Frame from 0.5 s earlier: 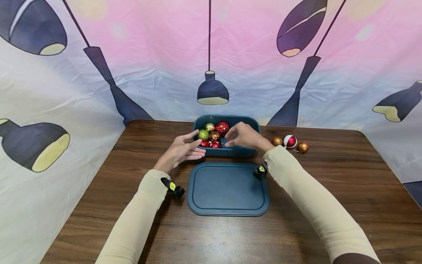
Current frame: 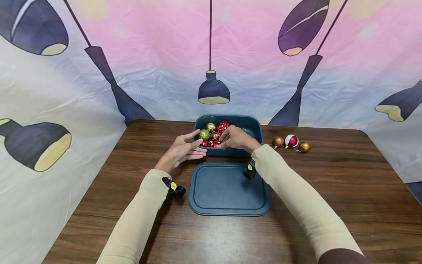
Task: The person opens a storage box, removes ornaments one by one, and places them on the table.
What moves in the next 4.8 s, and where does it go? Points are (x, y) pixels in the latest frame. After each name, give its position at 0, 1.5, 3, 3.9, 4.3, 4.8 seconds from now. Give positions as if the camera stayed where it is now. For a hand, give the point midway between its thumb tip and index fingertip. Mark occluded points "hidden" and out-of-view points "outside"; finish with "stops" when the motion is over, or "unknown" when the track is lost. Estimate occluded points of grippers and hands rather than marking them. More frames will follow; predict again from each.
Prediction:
shiny red ornament with white dots: (216, 144) (226, 140) (271, 137) (281, 154) (283, 155) (281, 152)
right hand: (214, 145) (224, 139) (269, 135) (280, 155) stops

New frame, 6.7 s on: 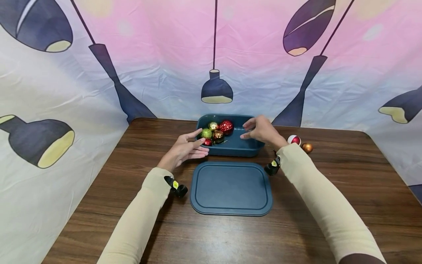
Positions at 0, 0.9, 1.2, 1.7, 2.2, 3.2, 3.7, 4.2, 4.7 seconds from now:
large red patterned ornament: (227, 128) (226, 127) (227, 127) (227, 127) (233, 124) (257, 123) (274, 128) (293, 138) (302, 149)
right hand: (237, 132) (224, 126) (222, 125) (222, 125) (229, 123) (254, 121) (271, 126) (290, 136) (298, 148)

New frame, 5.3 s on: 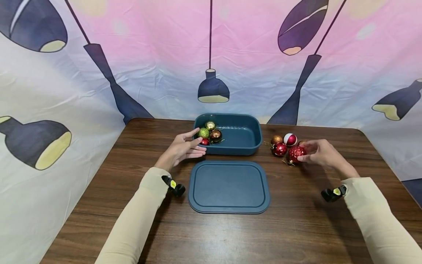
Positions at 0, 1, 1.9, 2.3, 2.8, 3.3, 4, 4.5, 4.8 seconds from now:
large red patterned ornament: (296, 155) (293, 155) (286, 156) stops
right hand: (294, 153) (294, 153) (289, 142) (278, 138) (256, 136) (235, 135) (218, 138) (212, 135) (209, 133)

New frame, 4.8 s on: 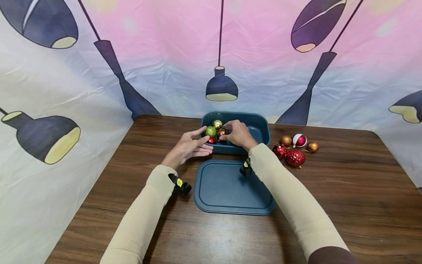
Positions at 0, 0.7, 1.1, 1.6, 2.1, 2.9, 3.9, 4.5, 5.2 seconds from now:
shiny copper ornament: (223, 133) (227, 133) (233, 131) (248, 128) (265, 127) (296, 132) (320, 146) (321, 153) (316, 159)
right hand: (216, 132) (219, 132) (226, 130) (241, 126) (258, 124) (290, 129) (315, 144) (315, 151) (311, 156)

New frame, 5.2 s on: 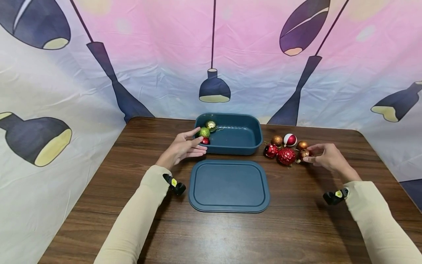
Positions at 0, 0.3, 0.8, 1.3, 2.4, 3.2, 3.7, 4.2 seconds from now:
shiny copper ornament: (305, 155) (304, 155) (303, 155) (304, 167) stops
right hand: (301, 154) (300, 155) (301, 154) (306, 144) (240, 130) (207, 138) (200, 141) (199, 141)

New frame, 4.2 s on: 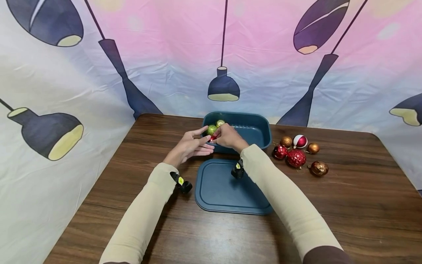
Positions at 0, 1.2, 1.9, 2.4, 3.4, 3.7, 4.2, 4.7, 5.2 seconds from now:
plain red ornament: (214, 137) (233, 132) (246, 127) (265, 124) (306, 136) (313, 143) (315, 152) (314, 157) (313, 157)
green glitter ornament: (212, 130) (226, 134) (247, 135) (255, 135) stops
right hand: (207, 140) (229, 131) (242, 125) (262, 122) (304, 134) (310, 140) (314, 150) (312, 156) (316, 154)

